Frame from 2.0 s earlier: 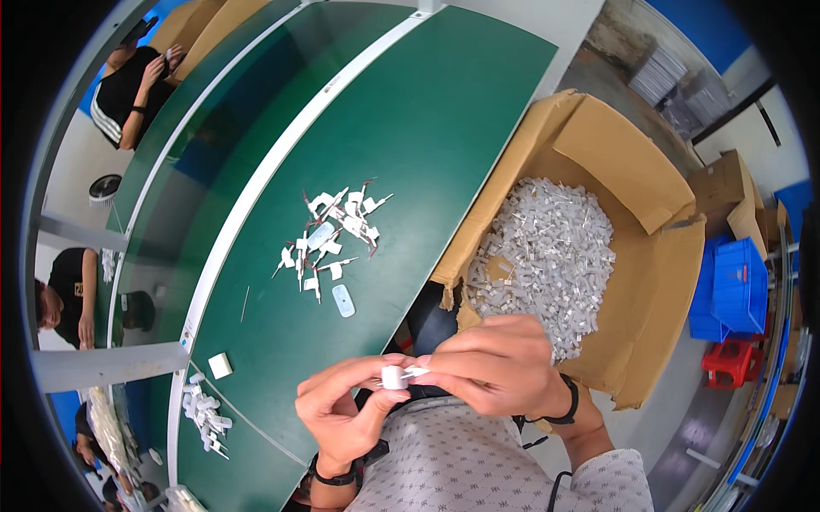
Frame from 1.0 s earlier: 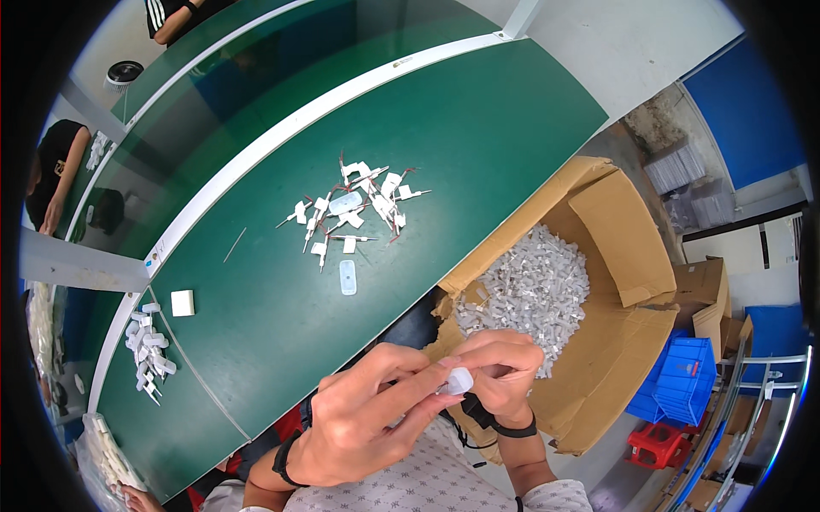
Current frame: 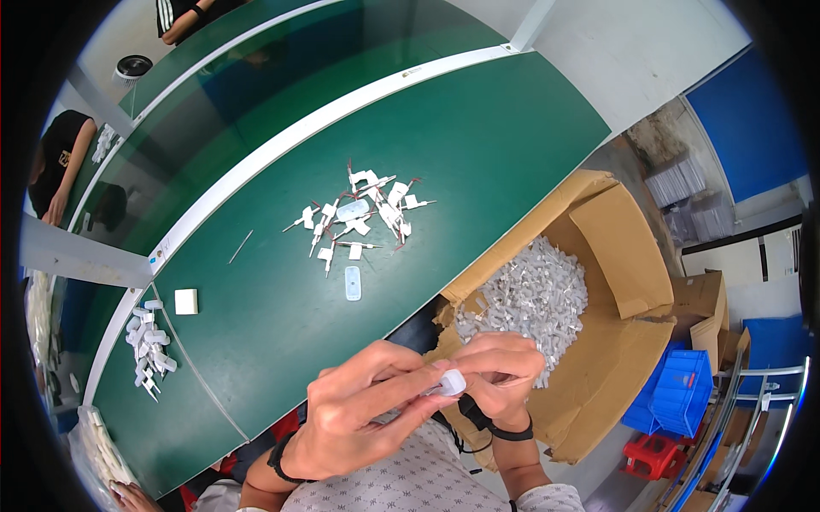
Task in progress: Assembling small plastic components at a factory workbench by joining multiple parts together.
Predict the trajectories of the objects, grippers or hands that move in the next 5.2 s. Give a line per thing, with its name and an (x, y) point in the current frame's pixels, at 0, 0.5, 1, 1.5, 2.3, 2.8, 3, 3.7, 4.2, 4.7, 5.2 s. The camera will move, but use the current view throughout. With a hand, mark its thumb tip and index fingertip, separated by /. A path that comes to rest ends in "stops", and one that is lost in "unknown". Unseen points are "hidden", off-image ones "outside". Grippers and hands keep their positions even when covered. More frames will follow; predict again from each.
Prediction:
white plastic cap with wired insert: (451, 383) (446, 355) (122, 396) hidden hidden hidden hidden hidden hidden hidden hidden
white plastic cap with wired insert: hidden hidden hidden hidden hidden (460, 370) (445, 377) (459, 392) (194, 336) hidden hidden
left hand: (438, 397)/(444, 366) (430, 386)/(430, 357) (119, 390)/(117, 386) (178, 355)/(173, 329) (393, 358)/(396, 335) (461, 390)/(465, 340) (451, 388)/(451, 360) (456, 394)/(455, 373) (190, 341)/(180, 325) (130, 347)/(117, 349) (378, 352)/(368, 358)
right hand: (449, 371)/(448, 366) (458, 348)/(453, 320) (497, 327)/(493, 299) (597, 298)/(599, 289) (522, 349)/(520, 348) (470, 372)/(480, 359) (454, 377)/(465, 363) (453, 380)/(464, 373) (509, 343)/(519, 309) (553, 351)/(562, 329) (525, 333)/(529, 334)

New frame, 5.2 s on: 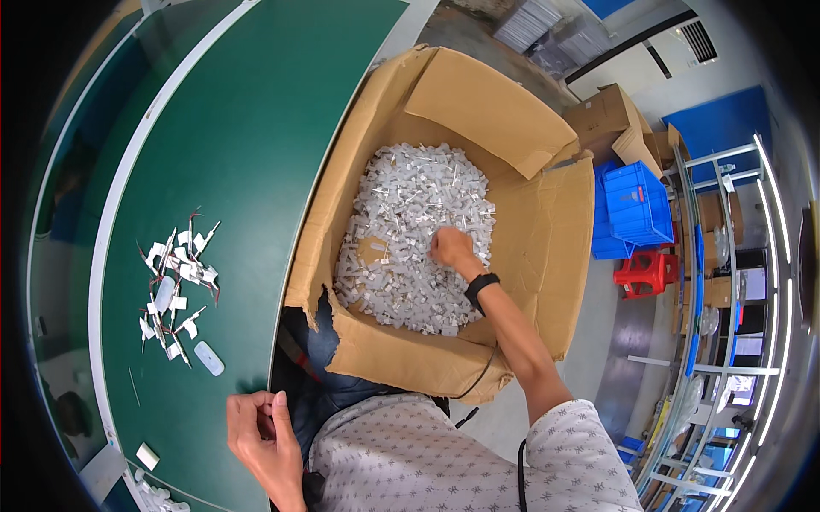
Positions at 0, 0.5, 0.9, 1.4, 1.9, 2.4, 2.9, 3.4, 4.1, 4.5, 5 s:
white plastic cap with wired insert: hidden hidden hidden hidden hidden hidden (359, 245) (312, 402) (340, 412) (341, 418) (349, 423)
left hand: (278, 394)/(275, 405) (284, 394)/(282, 397) (288, 393)/(286, 394) (274, 400)/(273, 408) (271, 402)/(271, 408) (272, 404)/(271, 408) (272, 405)/(263, 392) (319, 416)/(300, 383) (327, 420)/(312, 408) (332, 424)/(315, 418) (333, 429)/(324, 421)
right hand: (434, 244)/(439, 243) (443, 268)/(443, 257) (449, 227)/(454, 228) (413, 270)/(416, 266) (399, 262)/(397, 258) (373, 268)/(369, 267) (379, 242)/(379, 241) (337, 394)/(322, 360) (344, 390)/(330, 388) (342, 399)/(334, 396) (344, 407)/(333, 406)

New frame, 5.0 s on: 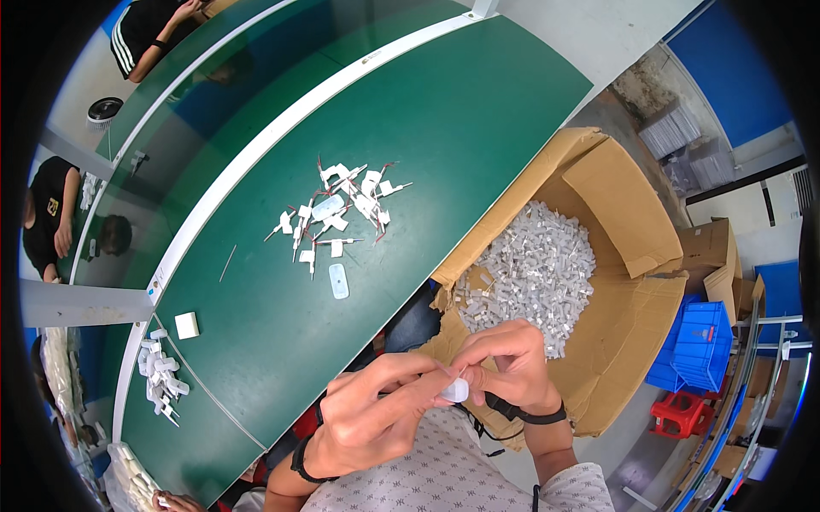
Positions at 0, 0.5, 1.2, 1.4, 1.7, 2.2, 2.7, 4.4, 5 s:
white plastic cap with wired insert: (456, 389) (453, 385) (457, 354) (384, 350) hidden hidden hidden hidden hidden
white plastic cap with wired insert: hidden hidden hidden hidden hidden hidden hidden (418, 338) (435, 319)
left hand: (437, 389)/(449, 374) (443, 389)/(439, 373) (436, 368)/(439, 348) (373, 365)/(362, 337) (162, 396)/(154, 389) (195, 340)/(192, 327) (341, 332)/(334, 333) (389, 356)/(396, 345) (388, 352)/(376, 326)
right hand: (454, 376)/(447, 371) (450, 370)/(450, 365) (462, 348)/(463, 341) (470, 343)/(464, 316) (515, 314)/(514, 291) (559, 270)/(558, 273) (491, 328)/(492, 326) (423, 356)/(427, 318) (452, 313)/(452, 294)

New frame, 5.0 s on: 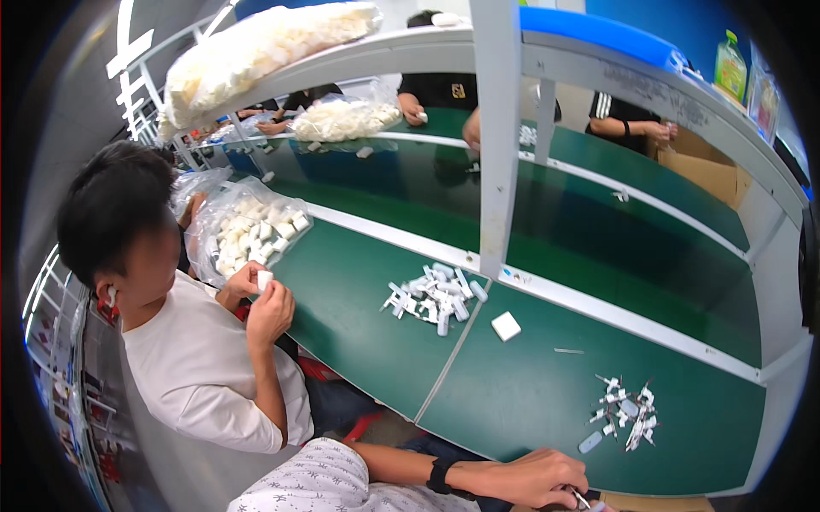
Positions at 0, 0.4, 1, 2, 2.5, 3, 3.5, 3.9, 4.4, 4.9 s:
white plastic cap with wired insert: (593, 506) (592, 502) (572, 502) hidden hidden hidden hidden hidden hidden hidden
white plastic cap with wired insert: hidden hidden hidden hidden hidden hidden hidden outside (608, 492) (614, 499)
left hand: (573, 492)/(587, 476) (568, 452)/(583, 440) (567, 489)/(574, 491) (384, 274)/(375, 269) (546, 433)/(546, 433) (556, 447)/(550, 446) (566, 464)/(565, 457) (571, 468)/(582, 455) outside/(579, 510) (582, 469)/(586, 457)
right hand: outside/(601, 506) (584, 508)/(605, 499) (566, 507)/(591, 498) outside outside outside outside outside outside/(608, 508) outside

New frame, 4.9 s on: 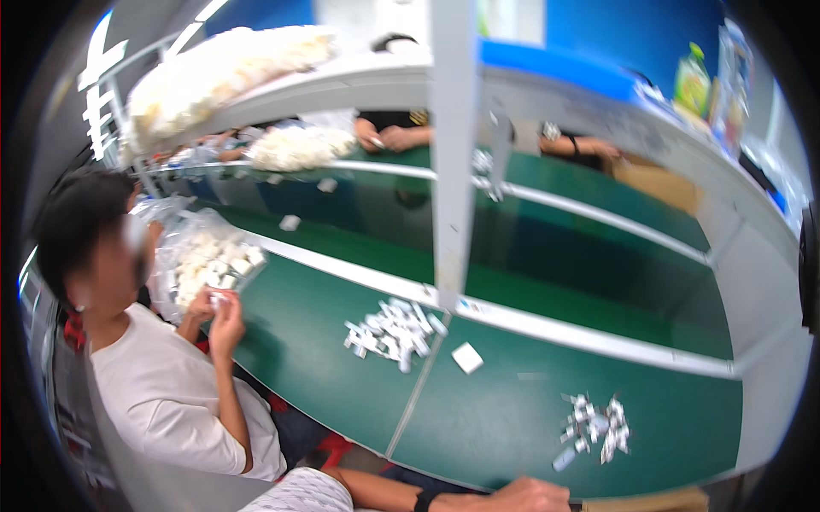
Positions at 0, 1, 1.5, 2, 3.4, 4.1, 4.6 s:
white plastic cap with wired insert: outside outside outside outside (343, 306) (343, 306) hidden
left hand: (554, 487)/(557, 475) (432, 366)/(444, 356) outside/(577, 510) (526, 511)/outside (335, 303)/(329, 295) (517, 488)/(512, 488) (437, 481)/(440, 477)

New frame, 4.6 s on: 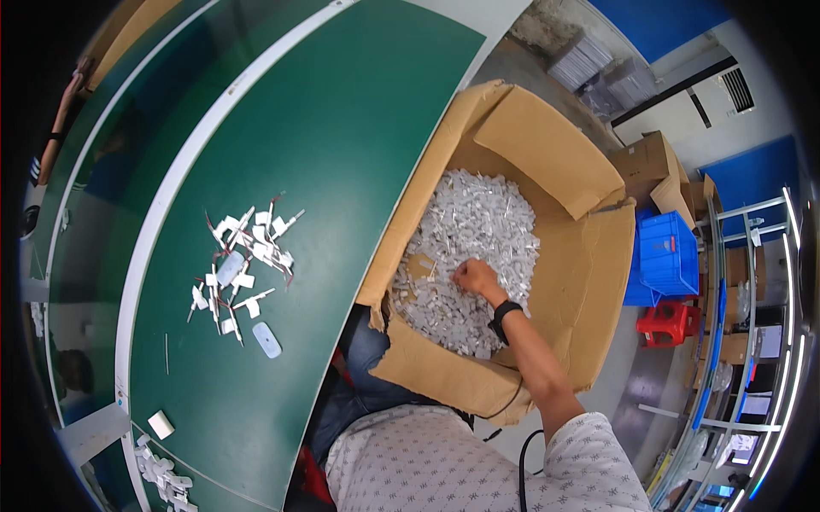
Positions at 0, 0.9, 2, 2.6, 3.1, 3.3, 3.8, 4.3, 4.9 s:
white plastic cap with wired insert: hidden hidden hidden (369, 350) (375, 364) (370, 372) (361, 387) (339, 436) (344, 406)
left hand: outside (205, 498)/(237, 511) (272, 417)/(277, 426) (379, 373)/(375, 349) (368, 385)/(360, 372) (364, 385)/(350, 376) (351, 399)/(341, 406) (333, 427)/(319, 426) (320, 418)/(329, 418)
right hand: (449, 277)/(456, 281) (442, 269)/(450, 274) (445, 287)/(451, 290) (392, 383)/(391, 380) (384, 380)/(373, 351) (379, 384)/(371, 357) (363, 404)/(358, 372) (348, 451)/(337, 421) (348, 422)/(336, 390)

